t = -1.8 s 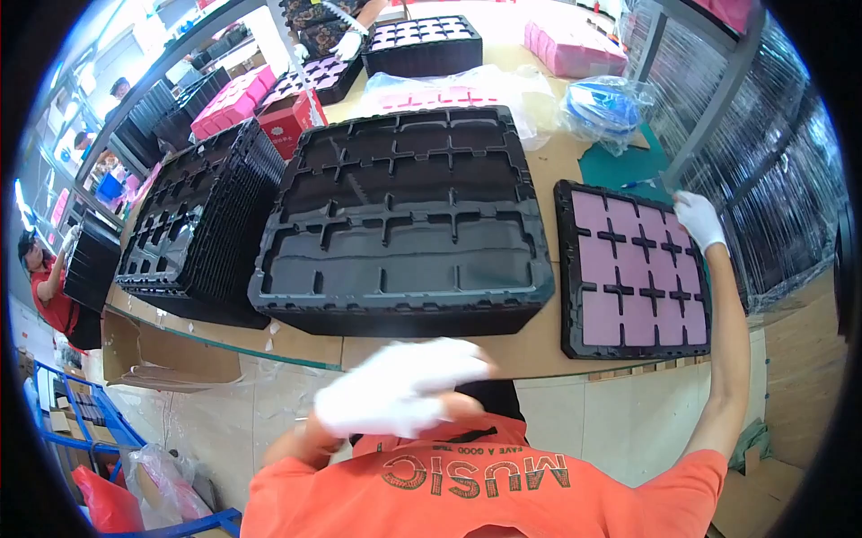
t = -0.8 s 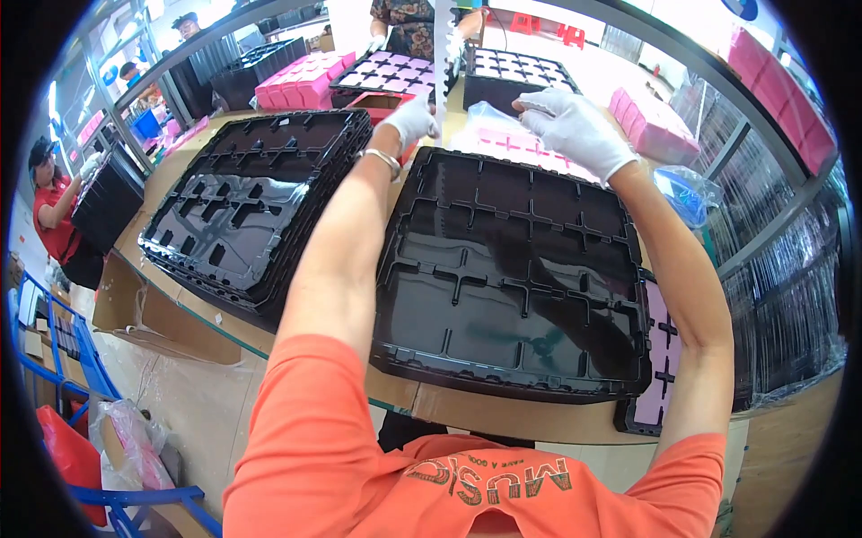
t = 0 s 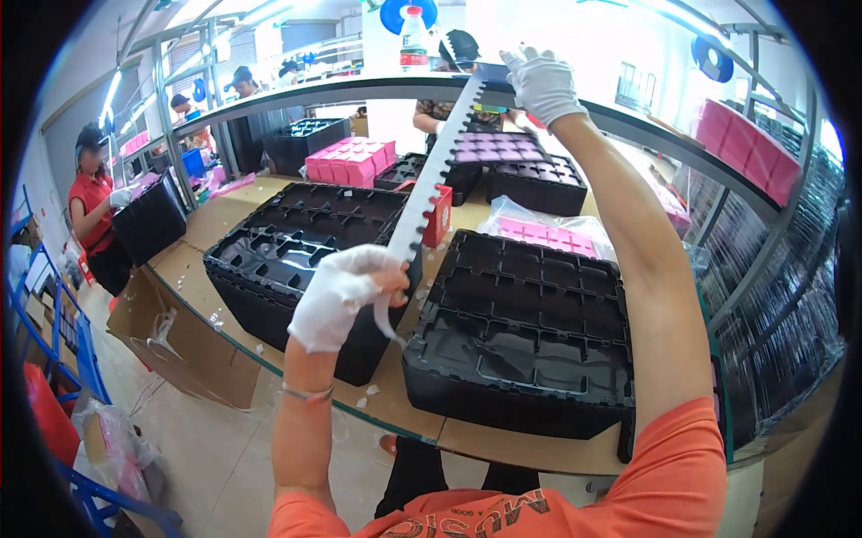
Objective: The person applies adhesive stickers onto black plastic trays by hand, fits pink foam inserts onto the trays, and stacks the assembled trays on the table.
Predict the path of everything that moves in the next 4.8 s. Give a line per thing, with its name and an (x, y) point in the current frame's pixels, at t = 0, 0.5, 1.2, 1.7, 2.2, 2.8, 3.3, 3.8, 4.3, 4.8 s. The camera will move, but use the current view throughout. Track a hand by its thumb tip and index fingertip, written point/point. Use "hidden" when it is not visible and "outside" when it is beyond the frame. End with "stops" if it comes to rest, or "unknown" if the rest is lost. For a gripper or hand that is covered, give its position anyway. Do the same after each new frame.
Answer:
white sticker strip: (431, 178) (404, 216) (468, 306) (473, 298) (425, 298) (420, 303) (430, 299) (421, 301) (419, 299) (441, 294)
small white sticker: hidden hidden hidden (468, 359) (454, 342) (450, 338) hidden hidden hidden hidden
left hand: (397, 277)/(400, 269) (349, 344)/(351, 336) (469, 381)/(472, 372) (451, 371)/(446, 360) (413, 347)/(413, 339) (409, 349)/(415, 345) (419, 356)/(430, 352) (407, 357)/(415, 347) (407, 338)/(418, 342) (432, 349)/(436, 343)
right hand: (514, 73)/(507, 52) (579, 79)/(584, 74) (476, 352)/(477, 358) (474, 352)/(485, 369) (452, 340)/(465, 334) (459, 342)/(456, 337) (468, 383)/(433, 356) (485, 328)/(462, 317) (482, 361)/(459, 343) (450, 324)/(452, 331)

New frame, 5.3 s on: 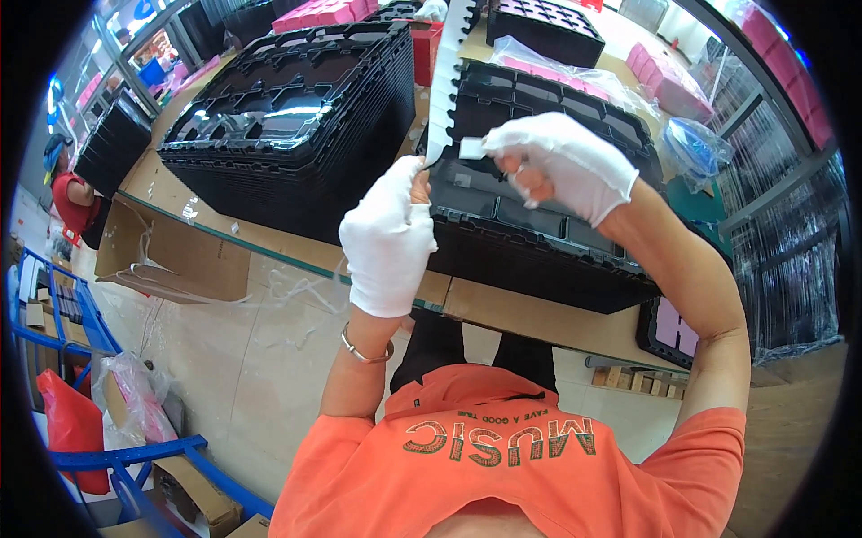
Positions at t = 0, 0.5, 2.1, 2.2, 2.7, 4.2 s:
white sticker strip: (442, 94) (441, 80) (443, 71) (438, 66) (454, 60) (483, 85)
small white sticker: (471, 148) (499, 69) (487, 88) stops
small white sticker: hidden hidden (535, 125) (549, 113) (623, 134) hidden
left hand: (425, 179)/(421, 159) (416, 151)/(420, 152) (437, 161)/(437, 145) (427, 160)/(426, 143) (427, 154)/(424, 146) (481, 173)/(481, 159)
right hand: (492, 137)/(492, 157) (501, 64)/(516, 71) (548, 112)/(547, 127) (563, 103)/(562, 114) (627, 133)/(636, 133) (532, 203)/(500, 163)

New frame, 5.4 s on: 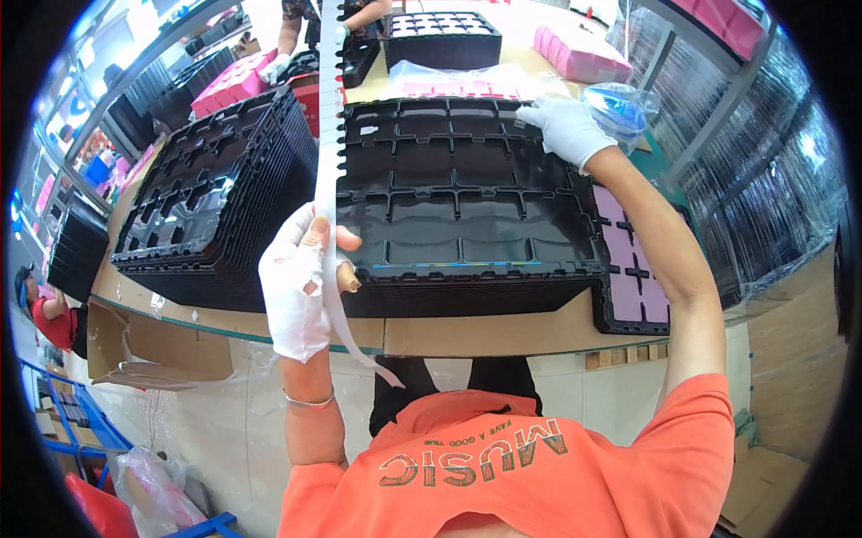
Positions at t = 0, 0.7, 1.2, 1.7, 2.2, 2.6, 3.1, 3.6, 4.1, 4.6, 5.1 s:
white sticker strip: (329, 134) (364, 139) (347, 111) (297, 136) (277, 124) (344, 45) stops
small white sticker: hidden (348, 172) (358, 166) (557, 224) (550, 225) (539, 225) (527, 225) (533, 225) hidden hidden hidden
left hand: (318, 212)/(332, 204) (333, 217)/(351, 212) (328, 198)/(322, 192) (299, 203)/(285, 182) (262, 205)/(253, 185) (545, 227)/(544, 224) (516, 202)/(514, 208) (533, 208)/(530, 213) (528, 221)/(524, 228) (341, 136)/(340, 134) (368, 129)/(361, 120)
right hand: (547, 130)/(525, 119) (361, 161)/(373, 181) (379, 153)/(388, 168) (568, 217)/(574, 216) (587, 247)/(553, 223) (625, 234)/(611, 211) (635, 251)/(626, 235) (635, 254)/(623, 238) (642, 261)/(632, 243) (638, 241)/(627, 229) (635, 241)/(624, 231)

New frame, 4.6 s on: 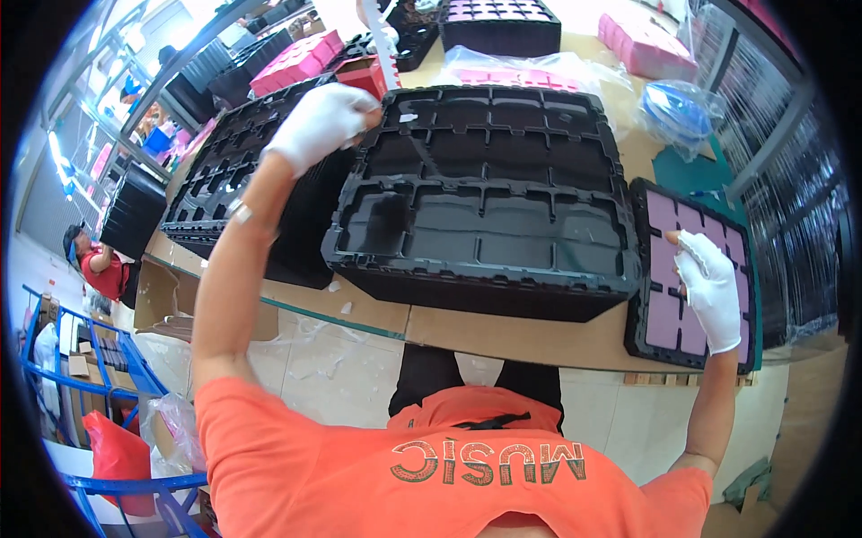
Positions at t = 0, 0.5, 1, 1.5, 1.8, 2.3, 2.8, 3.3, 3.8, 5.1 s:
pink foam insert sheet: (512, 78) (512, 78) (512, 78) (512, 78) (512, 78) (523, 89) (525, 86) (524, 70) (515, 45) (491, 154)
left hand: (372, 124)/(373, 122) (413, 115)/(406, 106) (346, 126)/(340, 127) (354, 116)/(357, 108) (424, 88)/(429, 82) (451, 73)/(452, 69) (470, 78)/(471, 72) (505, 81)/(474, 36) (450, 61)/(447, 57) (345, 220)/(361, 203)
right hand: (680, 257)/(670, 242) (679, 255)/(670, 242) (681, 255)/(670, 240) (616, 111)/(611, 105) (570, 122)/(572, 119) (579, 122)/(574, 114) (570, 82)/(572, 83) (547, 33)/(551, 39) (573, 29)/(575, 33) (612, 233)/(595, 203)

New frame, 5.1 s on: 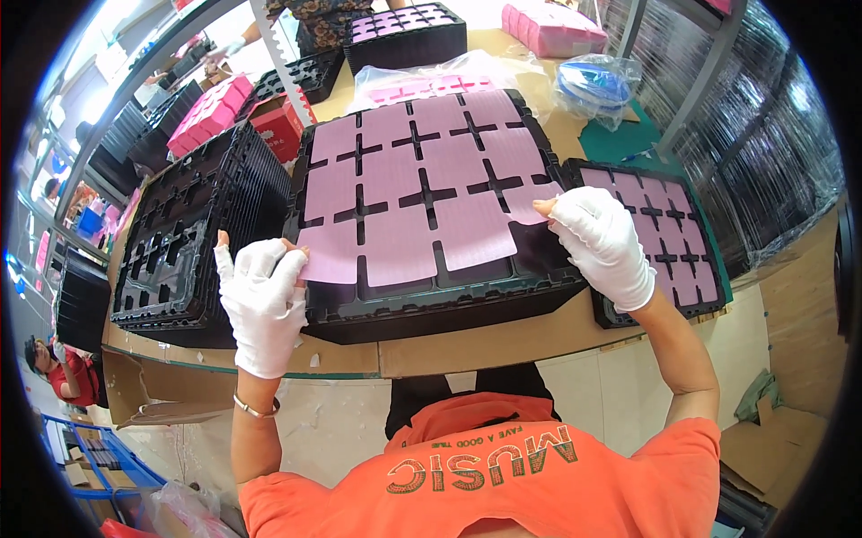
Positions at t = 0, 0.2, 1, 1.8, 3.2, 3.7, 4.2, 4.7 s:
black plastic tray: (424, 182) (424, 182) (424, 182) (424, 182) (424, 182) (426, 182) (699, 187) (646, 240)
pink foam insert sheet: (424, 178) (423, 183) (421, 197) (421, 197) (421, 197) (432, 188) (707, 192) (652, 241)
left hand: (291, 278)/(303, 258) (290, 283)/(300, 265) (327, 348)/(290, 273) (309, 232)/(292, 218) (275, 201)/(279, 199) (272, 193)/(280, 192) (591, 134)/(592, 127) (573, 240)/(568, 236)
right hand: (561, 226)/(540, 204) (562, 235)/(541, 213) (560, 292)/(570, 236) (565, 179)/(563, 162) (565, 131)/(563, 137) (563, 149)/(571, 157) (759, 213)/(760, 226) (705, 235)/(705, 242)

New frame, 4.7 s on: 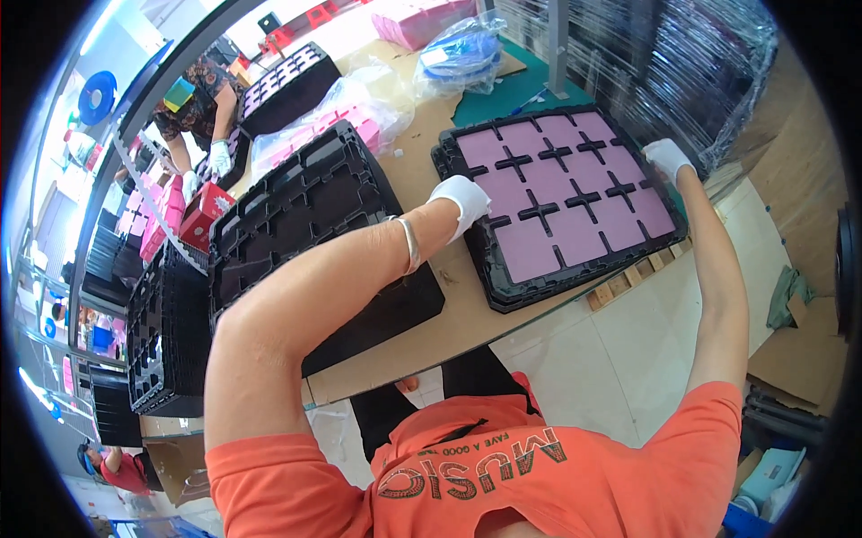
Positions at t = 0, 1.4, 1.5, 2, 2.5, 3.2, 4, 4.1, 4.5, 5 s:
white sticker strip: (159, 215) (196, 185) (196, 185) (166, 287) (164, 267) (171, 268) (181, 293) (179, 283) (172, 277) (166, 272)
black plastic tray: (563, 188) (518, 206) stops
pink foam insert sheet: (563, 188) (477, 225) stops
small white sticker: hidden hidden hidden hidden hidden (202, 292) (247, 327) stops
left hand: (466, 224)/(465, 220) (230, 240)/(230, 236) (234, 246)/(240, 238) (173, 310)/(173, 292) (195, 308)/(192, 288) (201, 309)/(171, 291) (203, 321)/(201, 299) (204, 319)/(203, 299) (196, 310)/(202, 297) (193, 304)/(194, 293)
right hand: (645, 154)/(647, 161) (479, 172)/(474, 162) (469, 195)/(462, 183) (303, 263)/(295, 252) (194, 268)/(207, 267) (204, 284)/(213, 287) (210, 288)/(219, 282) (196, 284)/(209, 281) (190, 277)/(202, 279) (206, 225)/(216, 221)

